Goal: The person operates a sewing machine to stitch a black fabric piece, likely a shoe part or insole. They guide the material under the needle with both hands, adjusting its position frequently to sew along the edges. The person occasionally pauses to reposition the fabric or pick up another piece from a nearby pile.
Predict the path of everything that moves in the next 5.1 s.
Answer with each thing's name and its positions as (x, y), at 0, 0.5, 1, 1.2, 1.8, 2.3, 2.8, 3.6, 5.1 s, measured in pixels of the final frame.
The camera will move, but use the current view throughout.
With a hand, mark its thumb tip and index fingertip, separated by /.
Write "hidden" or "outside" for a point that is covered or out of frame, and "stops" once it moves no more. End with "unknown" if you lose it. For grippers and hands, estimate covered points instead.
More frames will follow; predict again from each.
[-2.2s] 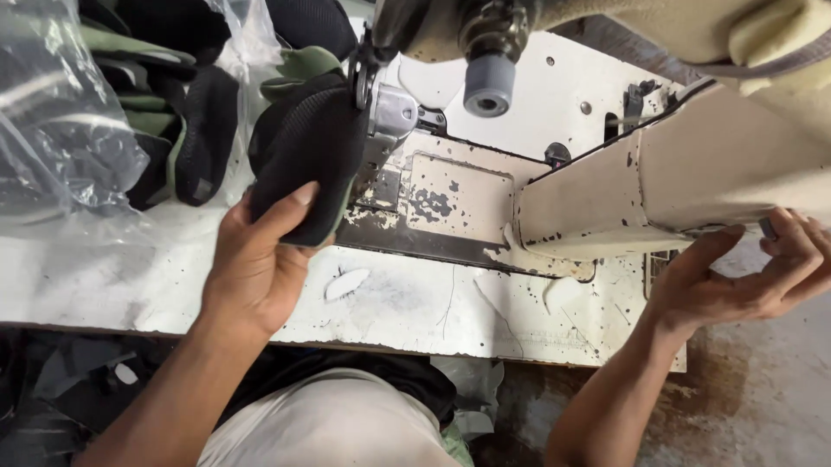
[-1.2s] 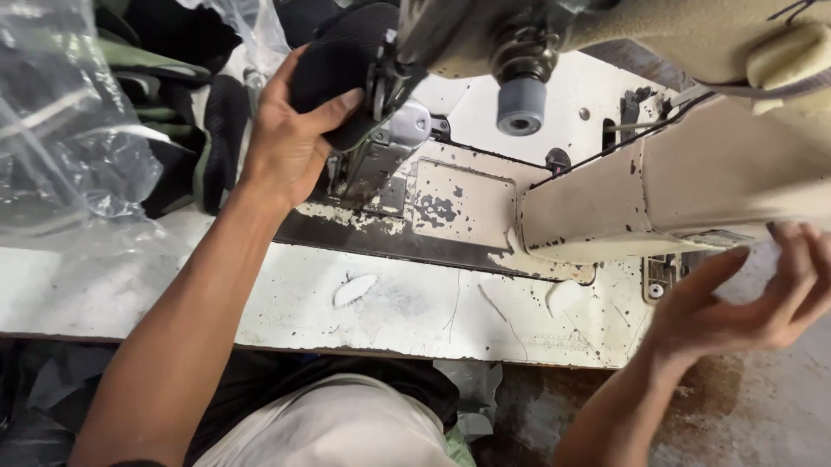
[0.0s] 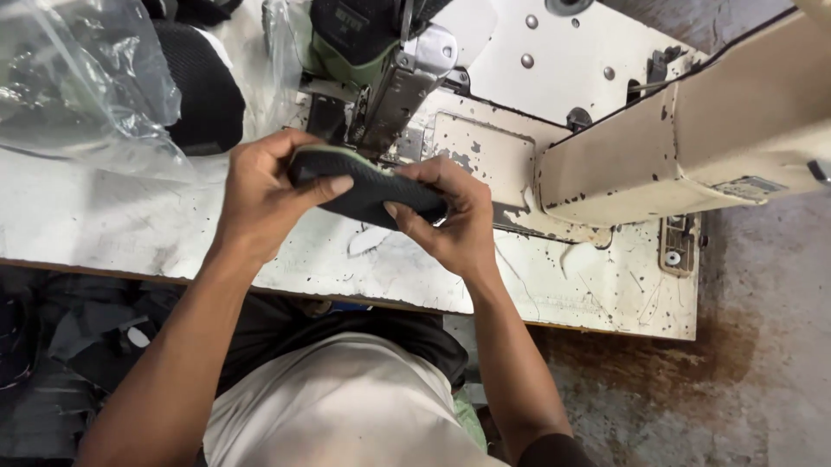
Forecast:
black mesh shoe tongue with green lining: (369, 189) (371, 182) (383, 100) (381, 83) (363, 56) (368, 53) (373, 30) (358, 36) (387, 30)
sewing machine metal lever: (818, 171) (818, 171) (818, 171) (818, 171) (818, 171) (809, 185) (794, 195) (776, 188) (821, 168)
left hand: (353, 188)/(338, 162) (397, 175)/(367, 144) (388, 31)/(380, 24) (396, 20)/(391, 6) (372, 91)/(371, 63) (377, 73)/(377, 47) (382, 36)/(386, 30) (325, 56)/(289, 41) outside/(397, 19)
right hand: (391, 209)/(399, 182) (407, 181)/(409, 172) (423, 62)/(435, 73) (427, 58)/(437, 70) (611, 134)/(640, 130) (784, 203)/(809, 193) (792, 209)/(806, 205) (783, 202)/(796, 192) (674, 217)/(686, 207)

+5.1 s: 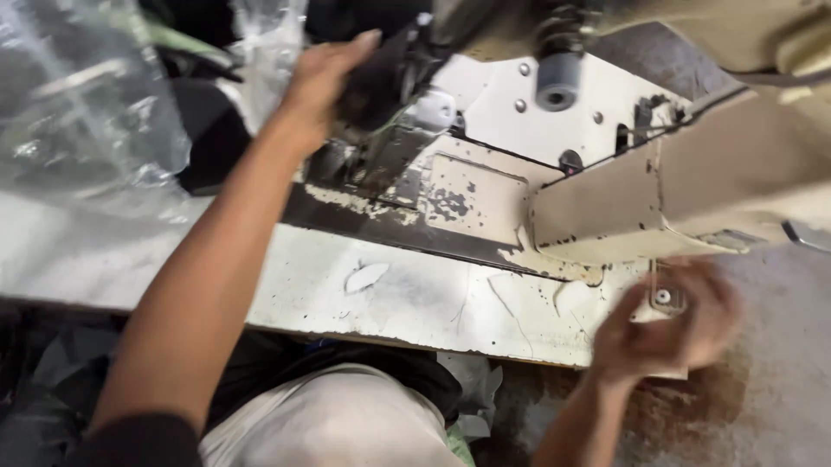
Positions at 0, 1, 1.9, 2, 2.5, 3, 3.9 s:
black mesh shoe tongue with green lining: (373, 80) (350, 125) (350, 125) (350, 125) (350, 125) hidden hidden
black mesh shoe tongue with green lining: (210, 130) (312, 197) (371, 245) (367, 244) (362, 178) (369, 151) (346, 113)
left hand: (377, 42)/(383, 69) (271, 227)/(252, 226) (363, 247)/(353, 221) (368, 247)/(356, 220) (373, 155)/(349, 143) (380, 83)/(374, 79) (342, 184)/(330, 113)
right hand: (651, 266)/(661, 257) (324, 259)/(325, 231) (390, 266)/(412, 223) (386, 259)/(394, 225) (402, 168)/(403, 164) (408, 115)/(420, 125) (384, 182)/(376, 151)

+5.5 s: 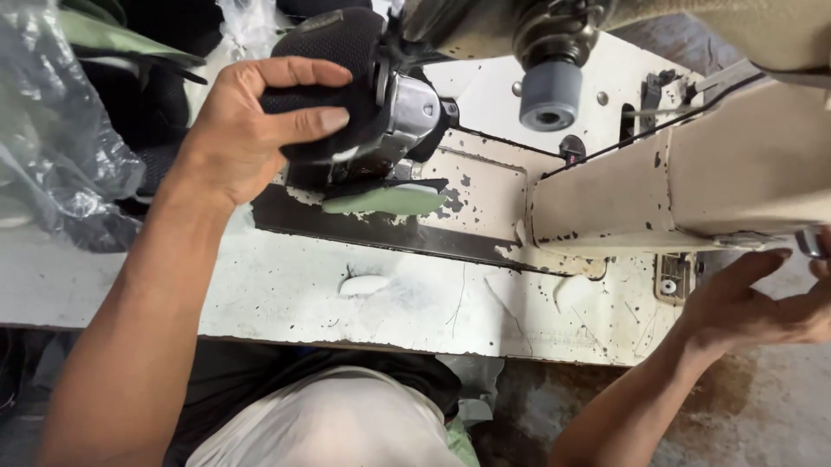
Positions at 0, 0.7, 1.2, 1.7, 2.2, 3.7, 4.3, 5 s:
black mesh shoe tongue with green lining: (332, 93) (307, 101) (312, 95) (318, 119) (341, 69) (315, 123) hidden hidden
black mesh shoe tongue with green lining: hidden hidden hidden hidden hidden (346, 259) (348, 148) (312, 94)
sewing machine metal lever: (810, 243) (802, 236) (790, 257) (825, 240) (753, 261) hidden (825, 266) (825, 266)
left hand: (345, 124)/(347, 86) (355, 116)/(341, 87) (269, 111)/(231, 79) (329, 152)/(311, 108) (368, 96)/(339, 55) (348, 248)/(331, 214) (359, 76)/(355, 65) (333, 129)/(331, 96)
right hand: (787, 264)/(810, 243) (784, 249)/(803, 238) (786, 258)/(798, 254) (799, 243)/(828, 225) (776, 272)/(782, 251) (375, 252)/(370, 232) (389, 114)/(400, 126) (583, 200)/(616, 194)

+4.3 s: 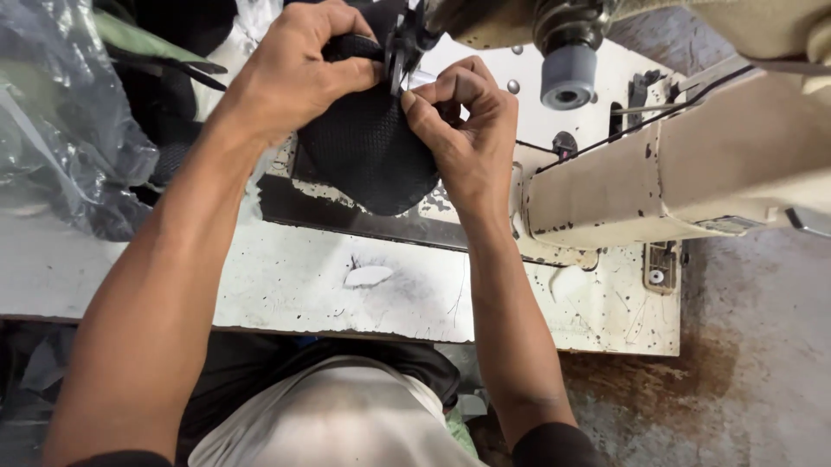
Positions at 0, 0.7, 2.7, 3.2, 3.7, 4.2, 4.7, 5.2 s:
black mesh shoe tongue with green lining: (369, 132) (334, 85) (350, 137) (371, 96) (373, 72) (380, 47) (350, 91) (350, 91)
sewing machine metal lever: (799, 222) (799, 222) hidden (804, 206) (781, 223) outside stops
left hand: (379, 66)/(375, 56) (355, 114)/(353, 84) (316, 152)/(307, 126) (359, 119)/(349, 91) (373, 92)/(343, 59) (390, 47)/outside (165, 73)/(166, 77) (345, 251)/(336, 213)
right hand: (409, 99)/(418, 112) (587, 176)/(616, 170) unknown

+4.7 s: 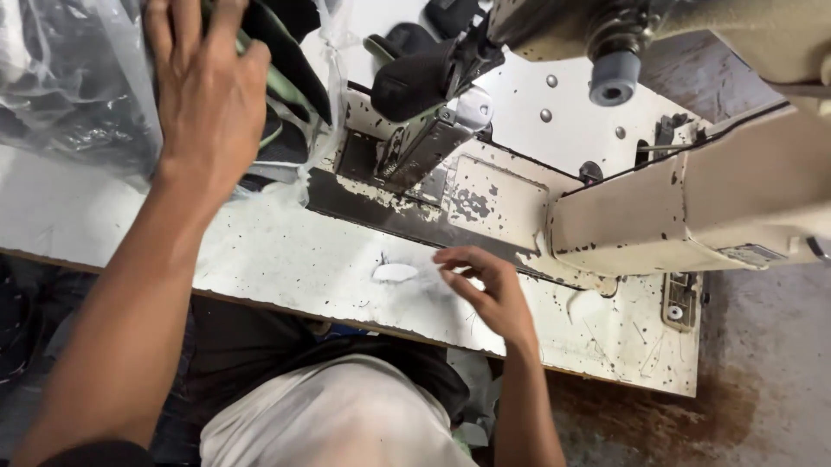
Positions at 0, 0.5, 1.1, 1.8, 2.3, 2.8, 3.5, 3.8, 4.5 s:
black mesh shoe tongue with green lining: hidden (398, 236) (438, 184) (411, 98) (434, 80) (436, 62) (430, 83) (422, 132) (443, 76)
sewing machine metal lever: (818, 246) (818, 246) (818, 246) (818, 246) (738, 255) (803, 250) (779, 259) (805, 240) (805, 235)
left hand: (250, 69)/(250, 73) (383, 233)/(379, 198) (421, 111)/(413, 108) (425, 139)/(422, 108) (416, 125)/(418, 96) (422, 92)/(423, 71) (408, 105)/(365, 59) (386, 169)/(369, 137) (428, 105)/(410, 87)
right hand: (448, 278)/(439, 262) (395, 236)/(404, 209) (450, 135)/(457, 141) (482, 117)/(492, 130) (743, 268)/(773, 262) (775, 272)/(795, 274) (775, 272)/(785, 264) (779, 267)/(794, 265) (779, 263)/(803, 256)

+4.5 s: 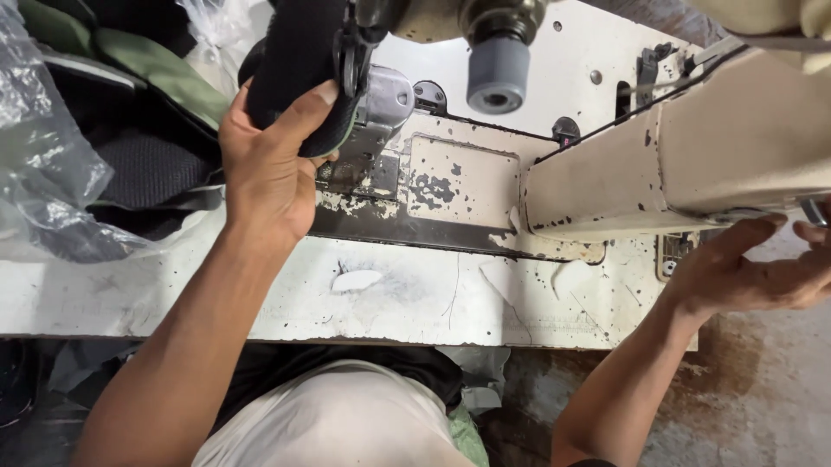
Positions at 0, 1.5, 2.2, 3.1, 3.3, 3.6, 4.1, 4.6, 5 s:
black mesh shoe tongue with green lining: (299, 71) (260, 126) (260, 126) (260, 126) (260, 126) (260, 126) (260, 126) hidden hidden
black mesh shoe tongue with green lining: hidden (173, 143) (300, 228) (335, 215) (340, 190) (332, 157) (296, 119) (280, 117) (291, 129)
sewing machine metal lever: (813, 210) (817, 328) stops
left hand: (330, 93)/(308, 69) (174, 192)/(149, 160) (305, 309)/(300, 297) (343, 193)/(321, 170) (324, 120)/(312, 114) (331, 78)/(326, 67) (248, 191)/(227, 111) (297, 197)/(257, 94) (285, 184)/(302, 108)
right hand: (785, 222)/(815, 212) (310, 319)/(295, 303) (318, 258)/(338, 203) (376, 189)/(374, 181) (367, 141)/(373, 133) (365, 108)/(384, 120) (342, 195)/(359, 129) (356, 177)/(339, 157) (361, 197)/(338, 191)

